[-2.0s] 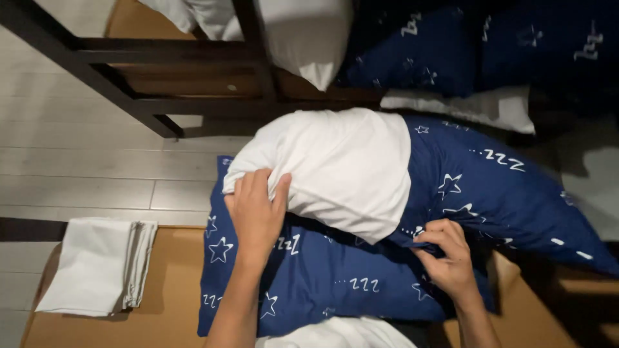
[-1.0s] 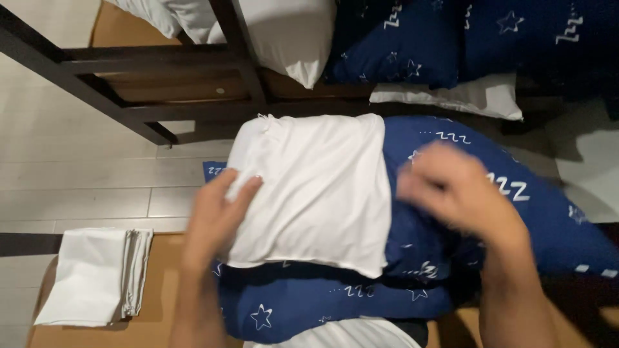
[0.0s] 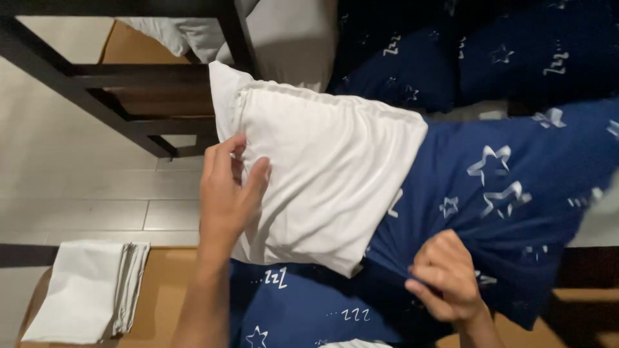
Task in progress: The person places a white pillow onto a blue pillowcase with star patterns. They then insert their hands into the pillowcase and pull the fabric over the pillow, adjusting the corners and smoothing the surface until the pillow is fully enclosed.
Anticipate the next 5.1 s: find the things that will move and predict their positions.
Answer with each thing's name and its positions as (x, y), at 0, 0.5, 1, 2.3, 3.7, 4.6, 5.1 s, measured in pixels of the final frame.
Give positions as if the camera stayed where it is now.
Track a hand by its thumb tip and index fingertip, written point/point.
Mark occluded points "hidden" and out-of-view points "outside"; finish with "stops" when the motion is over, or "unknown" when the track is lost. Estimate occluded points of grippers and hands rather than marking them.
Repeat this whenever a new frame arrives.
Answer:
white pillowcase: (314, 172) (313, 181) (276, 161) (313, 199) (292, 223) stops
blue star-patterned pillow: (474, 203) (482, 192) (488, 178) (456, 189) (457, 200) (453, 209) (460, 223)
left hand: (267, 163)/(246, 138) (253, 147)/(254, 143) (73, 114)/(100, 102) (229, 262)/(234, 253) (144, 245)/(169, 233) (205, 264)/(225, 260) (243, 150)/(247, 153)
right hand: (404, 282)/(409, 276) (427, 262)/(451, 273) (501, 102)/(497, 109) (386, 271)/(377, 259) (387, 292)/(398, 296) (363, 146)/(368, 139) (375, 156)/(367, 146)

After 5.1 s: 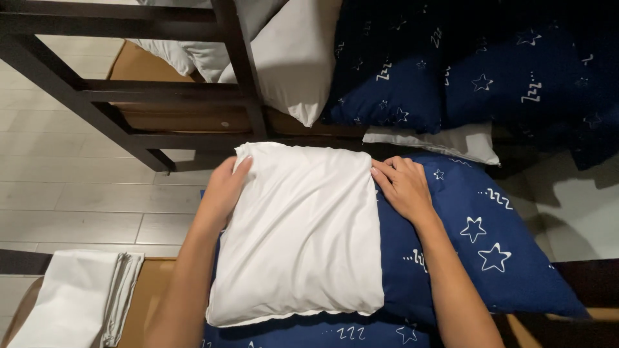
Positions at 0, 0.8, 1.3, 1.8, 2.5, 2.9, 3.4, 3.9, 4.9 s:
white pillowcase: (298, 232) (299, 239) (283, 229) (292, 230) (299, 142) (319, 206) (319, 198) (307, 213) (320, 210)
blue star-patterned pillow: (455, 237) (455, 234) (449, 238) (448, 236) (531, 97) (467, 174) (481, 182) (462, 180) (491, 182)
left hand: (250, 161)/(253, 164) (220, 250)/(225, 240) (176, 253)/(185, 256) (242, 148)/(234, 148) (178, 148)/(155, 70) (264, 244)/(263, 216) (223, 208)/(213, 190) (178, 259)/(172, 228) (232, 230)/(219, 238)
right hand: (374, 172)/(367, 162) (377, 173)/(374, 159) (376, 168)/(376, 158) (376, 169)/(374, 157) (430, 180)/(431, 179) (402, 244)/(396, 233) (412, 231)/(399, 211) (413, 230)/(397, 217) (443, 191)/(433, 170)

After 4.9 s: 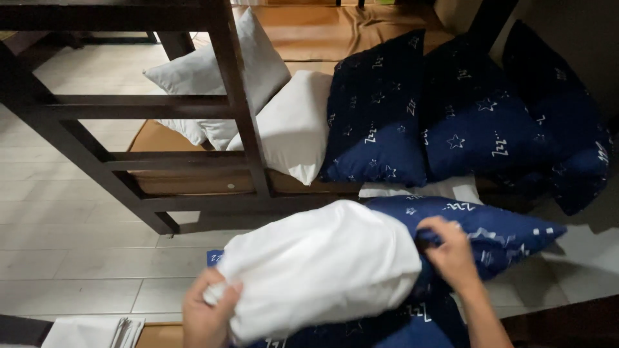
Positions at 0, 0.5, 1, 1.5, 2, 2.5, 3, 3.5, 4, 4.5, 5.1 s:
white pillowcase: (319, 269) (295, 290) (292, 288) (296, 296) (287, 310) (293, 310) (291, 291) (291, 306) (295, 300) (272, 301) (286, 293)
blue star-patterned pillow: (464, 237) (442, 278) (442, 276) (437, 287) (426, 305) (439, 308) (441, 295) (435, 302) (434, 301) (426, 301) (427, 297)
left hand: (238, 290)/(226, 298) (202, 304)/(196, 287) (184, 321)/(179, 310) (209, 293)/(196, 284) (262, 272)/(248, 255) (234, 249)/(234, 250) (210, 192)/(216, 190) (201, 253)/(212, 259) (201, 335)/(206, 336) (147, 347)/outside (217, 280)/(225, 277)
right hand: (429, 248)/(417, 229) outside/(407, 330) (349, 211)/(357, 197) (363, 237)/(366, 224) (355, 235)/(357, 232) (357, 231)/(360, 235) (369, 231)/(367, 224) (375, 227)/(371, 229) (372, 224)/(372, 225) (373, 224)/(372, 224) (367, 232)/(371, 229)

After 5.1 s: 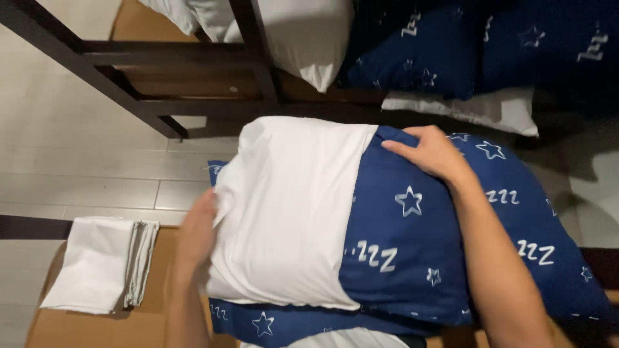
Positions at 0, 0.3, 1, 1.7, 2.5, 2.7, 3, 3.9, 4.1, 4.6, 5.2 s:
white pillowcase: (288, 213) (298, 146) (296, 192) (273, 193) (273, 213) (274, 215) (284, 222) (279, 227) (279, 216) (292, 218) (285, 229)
blue star-patterned pillow: (450, 227) (468, 189) (462, 191) (443, 191) (440, 202) (441, 203) (449, 208) (437, 207) (434, 206) (442, 205) (431, 212)
left hand: (209, 200)/(220, 194) (204, 172)/(208, 138) (196, 201)/(211, 218) (141, 234)/(160, 224) (120, 258)/(144, 250) (122, 260)/(141, 249) (140, 244)/(130, 245) (194, 236)/(184, 231) (288, 295)/(265, 237) (212, 279)/(216, 270) (235, 313)/(241, 302)
right hand: (387, 149)/(392, 146) (456, 127)/(480, 108) (380, 259)/(382, 248) (369, 274)/(365, 248) (361, 276)/(347, 273) (362, 296)/(370, 299) (350, 316)/(366, 316) (355, 315)/(368, 315) (353, 311)/(360, 303) (369, 296)/(375, 278) (367, 128)/(371, 121)

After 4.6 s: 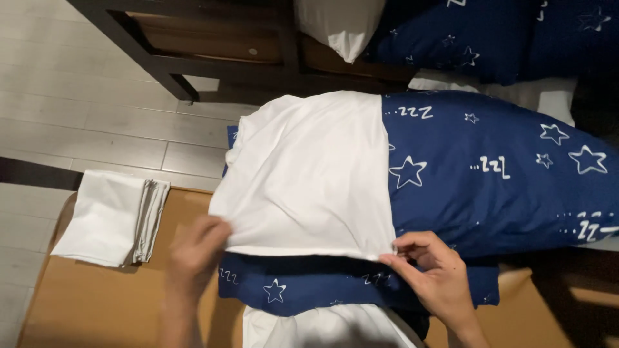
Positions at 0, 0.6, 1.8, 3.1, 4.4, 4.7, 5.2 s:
white pillowcase: (309, 179) (300, 190) (314, 139) (284, 144) (274, 163) (281, 171) (270, 186)
blue star-patterned pillow: (479, 174) (462, 182) (502, 148) (495, 153) (438, 174) (449, 178) (455, 181)
left hand: (224, 236)/(229, 227) (246, 271)/(253, 260) (199, 140)/(206, 129) (123, 194)/(131, 182) (201, 158)/(212, 166) (237, 158)/(232, 141) (312, 151)/(289, 122)
right hand: (385, 263)/(394, 246) (401, 84)/(406, 76) (408, 203)/(413, 195) (502, 96)/(500, 88) (333, 226)/(351, 225) (344, 247)/(351, 242) (378, 148)/(400, 158)

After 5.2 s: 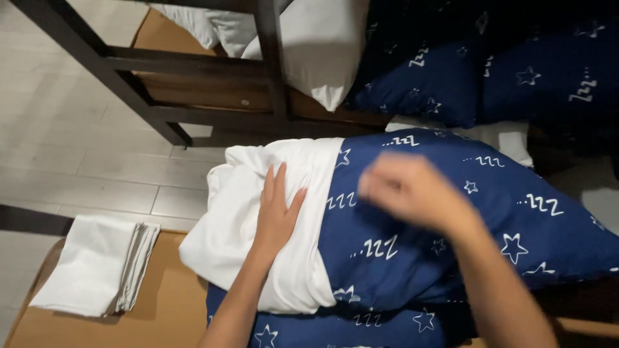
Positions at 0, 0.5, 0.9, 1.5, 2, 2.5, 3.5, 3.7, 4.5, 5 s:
white pillowcase: (266, 222) (278, 204) (301, 127) (276, 178) (327, 188) (312, 189) (295, 206) (302, 183) (278, 202) (279, 201)
blue star-patterned pillow: (435, 217) (438, 219) (518, 126) (471, 178) (489, 183) (470, 191) (470, 202) (474, 193) (433, 213) (428, 213)
left hand: (306, 190)/(286, 164) (279, 186)/(269, 159) (253, 122)/(250, 91) (114, 177)/(120, 205) (306, 188)/(305, 178) (263, 208)/(257, 199) (253, 255)/(254, 238) (259, 250)/(250, 236) (292, 223)/(285, 216) (250, 212)/(255, 220)
right hand: (364, 187)/(384, 197) (385, 135)/(391, 129) (440, 165)/(442, 157) (406, 230)/(407, 211) (399, 243)/(399, 226) (373, 238)/(377, 237) (410, 180)/(410, 176) (436, 182)/(438, 185) (355, 250)/(366, 243) (315, 258)/(317, 254)

